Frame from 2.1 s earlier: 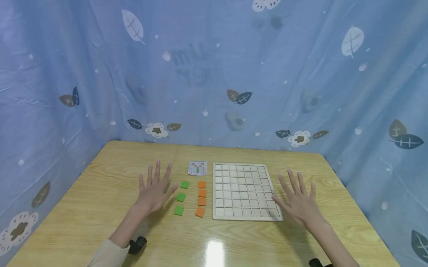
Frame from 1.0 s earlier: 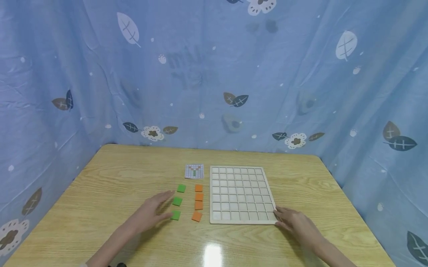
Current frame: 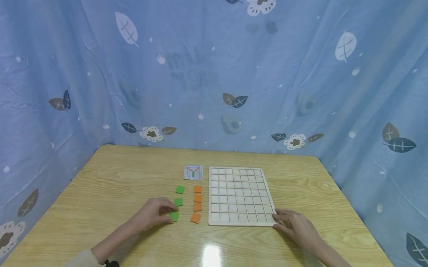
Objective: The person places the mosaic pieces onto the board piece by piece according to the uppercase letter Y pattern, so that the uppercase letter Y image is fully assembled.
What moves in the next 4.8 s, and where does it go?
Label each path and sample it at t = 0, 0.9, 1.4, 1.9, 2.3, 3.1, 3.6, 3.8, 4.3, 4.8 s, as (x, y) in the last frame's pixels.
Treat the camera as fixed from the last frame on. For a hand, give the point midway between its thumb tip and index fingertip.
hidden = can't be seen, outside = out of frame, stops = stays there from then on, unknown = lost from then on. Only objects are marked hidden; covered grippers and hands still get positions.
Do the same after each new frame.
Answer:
green square tile: (175, 216) (175, 212) (181, 210) (196, 209) (216, 203) (236, 198) (242, 201) (243, 201) (242, 203) (243, 208)
left hand: (177, 218) (179, 215) (184, 212) (199, 211) (219, 206) (240, 201) (246, 204) (246, 203) (246, 205) (247, 210)

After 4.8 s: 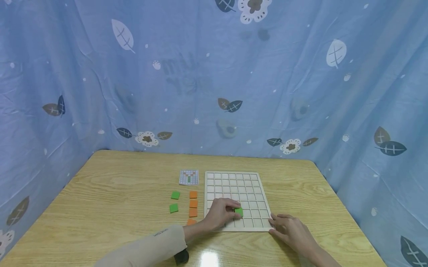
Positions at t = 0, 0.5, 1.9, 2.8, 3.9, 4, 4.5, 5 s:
left hand: (243, 214) (244, 216) (243, 215) (239, 211) (177, 211) (177, 211) (175, 210) (175, 203)

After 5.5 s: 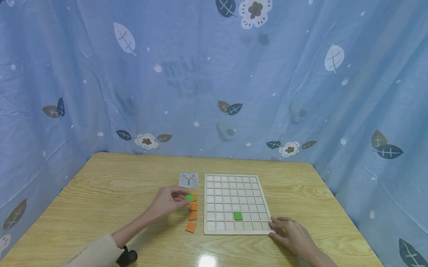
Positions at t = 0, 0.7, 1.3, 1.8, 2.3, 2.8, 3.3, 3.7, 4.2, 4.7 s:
green square tile: (189, 198) (215, 202) (232, 206) (236, 208) stops
left hand: (191, 200) (217, 206) (234, 210) (238, 211) stops

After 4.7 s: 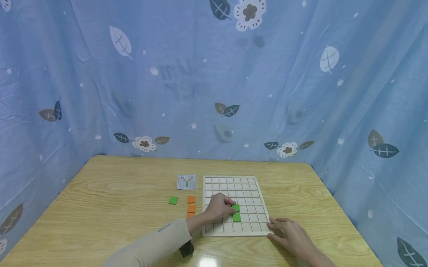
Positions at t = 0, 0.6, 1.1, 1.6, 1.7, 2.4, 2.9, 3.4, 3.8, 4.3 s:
left hand: (238, 210) (237, 210) (236, 210) (233, 210) (231, 209) (214, 205) (181, 196) (171, 199) (173, 202) (175, 203)

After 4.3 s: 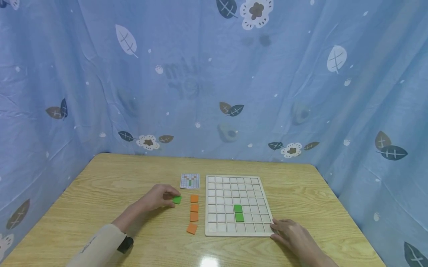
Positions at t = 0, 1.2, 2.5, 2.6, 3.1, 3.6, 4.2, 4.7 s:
green square tile: (177, 200) (179, 194) (208, 193) (212, 192) (230, 197) (237, 201) stops
left hand: (178, 202) (181, 197) (210, 195) (214, 195) (233, 199) (240, 202) (240, 204) (221, 196)

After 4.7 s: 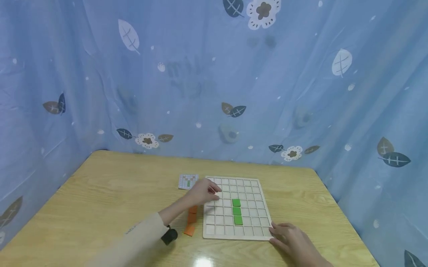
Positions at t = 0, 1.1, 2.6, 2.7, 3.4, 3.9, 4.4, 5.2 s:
orange square tile: (189, 230) (191, 233) (189, 223) (193, 219) (211, 207) (230, 197) (239, 191) (245, 196)
left hand: (220, 198) (196, 240) (194, 227) (197, 222) (215, 210) (235, 200) (243, 193) (248, 198)

